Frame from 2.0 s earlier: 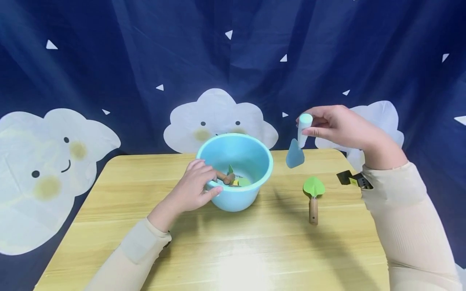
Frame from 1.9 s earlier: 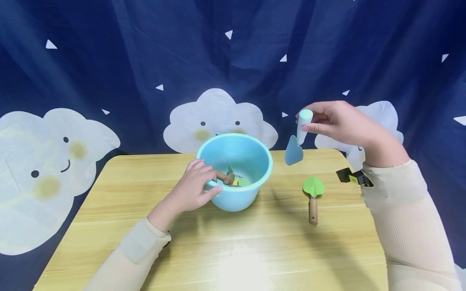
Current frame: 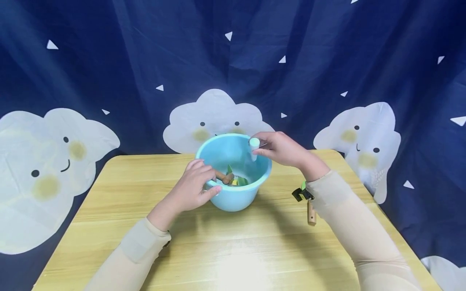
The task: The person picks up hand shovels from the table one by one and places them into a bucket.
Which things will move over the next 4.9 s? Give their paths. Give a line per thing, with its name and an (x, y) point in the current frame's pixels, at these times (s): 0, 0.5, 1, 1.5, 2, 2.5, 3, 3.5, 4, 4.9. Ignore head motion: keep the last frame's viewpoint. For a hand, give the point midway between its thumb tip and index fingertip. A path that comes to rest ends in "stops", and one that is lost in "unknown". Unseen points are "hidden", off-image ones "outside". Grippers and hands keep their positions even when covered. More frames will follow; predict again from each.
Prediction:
light blue hand shovel: (253, 158) (248, 163) (245, 167) (242, 170) (242, 171) (243, 173) (244, 176) (244, 180) stops
right hand: (251, 150) (247, 157) (242, 163) (239, 169) (240, 172) (241, 176) (242, 179) (242, 182) (242, 184) (243, 187)

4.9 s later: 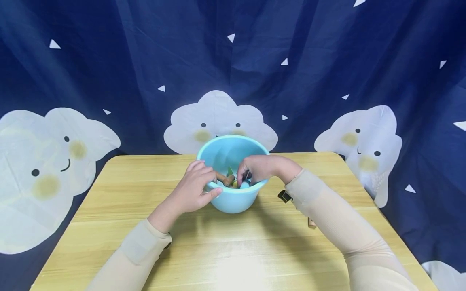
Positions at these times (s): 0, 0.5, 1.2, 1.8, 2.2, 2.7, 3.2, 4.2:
right hand: (244, 188) (244, 187) (243, 187) (242, 184) (244, 180) (252, 177) (268, 174) (291, 192)

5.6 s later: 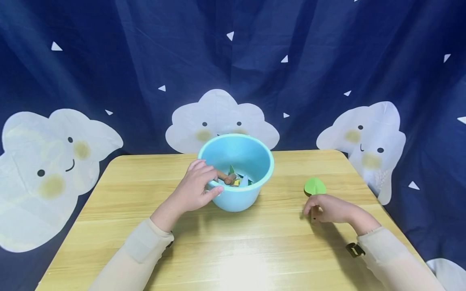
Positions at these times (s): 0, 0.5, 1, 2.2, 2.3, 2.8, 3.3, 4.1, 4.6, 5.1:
green shovel with wooden handle: (315, 196) (315, 196) (315, 196) (313, 197) (313, 197) (311, 195) (307, 198) (304, 196) stops
right hand: (311, 217) (313, 221) (312, 220) (313, 217) (313, 215) (311, 211) (304, 207) (299, 199) (300, 197) (301, 196)

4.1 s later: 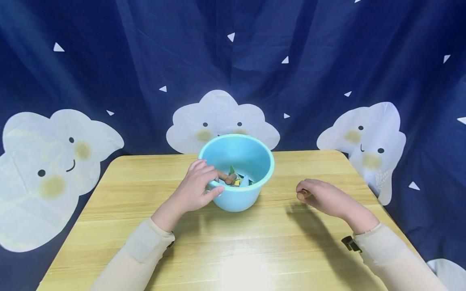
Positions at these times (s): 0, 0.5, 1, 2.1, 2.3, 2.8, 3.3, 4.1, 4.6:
right hand: (300, 200) (300, 197) (301, 196) (299, 193) (299, 192) (297, 190) (297, 189) (298, 186) (298, 184)

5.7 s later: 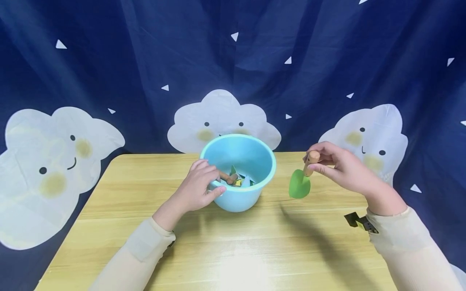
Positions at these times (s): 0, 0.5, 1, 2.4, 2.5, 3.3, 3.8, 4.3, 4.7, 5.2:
green shovel with wooden handle: (305, 174) (310, 160) (310, 149) (273, 134) (271, 135) (255, 145) (253, 152) (249, 159) (248, 163) (247, 166)
right hand: (309, 164) (316, 148) (318, 136) (276, 125) (274, 127) (256, 143) (253, 150) (248, 159) (246, 164) (244, 167)

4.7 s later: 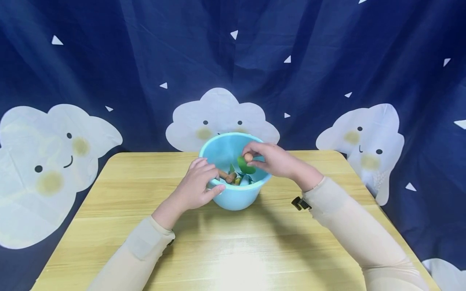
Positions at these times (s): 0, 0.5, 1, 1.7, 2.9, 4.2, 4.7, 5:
green shovel with wooden handle: (248, 162) (246, 164) (243, 167) (241, 168) (238, 171) stops
right hand: (245, 163) (243, 166) (237, 168) (236, 169) (234, 174) (235, 178) stops

